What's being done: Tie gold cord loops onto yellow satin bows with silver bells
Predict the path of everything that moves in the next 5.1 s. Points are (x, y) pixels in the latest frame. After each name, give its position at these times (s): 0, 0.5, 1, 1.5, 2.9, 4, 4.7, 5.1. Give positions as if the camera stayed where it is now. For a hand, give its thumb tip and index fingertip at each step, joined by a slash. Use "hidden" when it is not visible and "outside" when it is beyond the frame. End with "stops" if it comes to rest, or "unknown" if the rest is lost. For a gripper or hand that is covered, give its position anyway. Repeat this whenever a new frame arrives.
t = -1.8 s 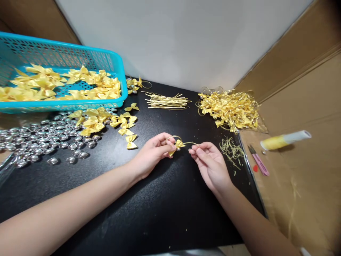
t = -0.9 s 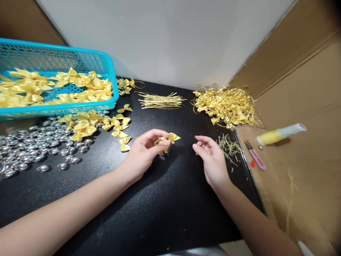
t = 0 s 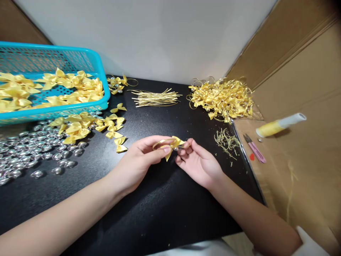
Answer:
yellow satin bow with silver bell and gold cord: (175, 144) (180, 156) (181, 165) (177, 155) stops
left hand: (173, 150)/(173, 142) (180, 162)/(181, 158) (185, 170)/(189, 164) (178, 157)/(170, 157) (173, 155)/(170, 155) (173, 155)/(170, 154) (174, 157)/(171, 155) (175, 157)/(171, 155)
right hand: (192, 140)/(189, 143) (179, 150)/(182, 154) (197, 136)/(196, 137) (186, 154)/(185, 160) (185, 155)/(185, 162) (184, 154)/(184, 159) (181, 156)/(181, 161) (181, 156)/(181, 162)

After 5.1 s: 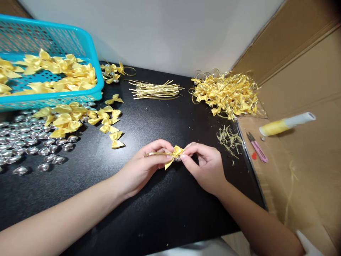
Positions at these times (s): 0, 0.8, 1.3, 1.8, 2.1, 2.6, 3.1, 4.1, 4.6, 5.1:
right hand: (182, 155)/(182, 161) (185, 151)/(184, 160) (182, 153)/(182, 159) (180, 152)/(180, 156) (182, 151)/(182, 156) (182, 151)/(182, 157) (183, 150)/(184, 155) (182, 150)/(181, 155) stops

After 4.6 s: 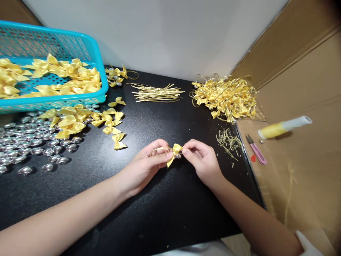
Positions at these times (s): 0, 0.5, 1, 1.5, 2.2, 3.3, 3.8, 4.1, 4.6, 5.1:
yellow satin bow with silver bell and gold cord: (176, 151) (176, 150) (175, 150) (175, 152) (176, 154) (173, 156) (174, 156) (174, 155) (173, 158) (173, 152)
left hand: (176, 154)/(166, 155) (175, 152)/(166, 154) (174, 152)/(165, 154) (175, 154)/(166, 154) (177, 157)/(168, 156) (176, 160)/(169, 162) (173, 160)/(168, 164) (174, 158)/(166, 162) (177, 158)/(167, 160) (173, 151)/(164, 152)
right hand: (182, 150)/(181, 154) (182, 151)/(181, 155) (186, 150)/(185, 155) (185, 152)/(184, 157) (180, 154)/(180, 160) (179, 158)/(175, 156) (178, 159)/(176, 158) (180, 157)/(180, 157) (179, 155)/(177, 157) (178, 156)/(178, 155)

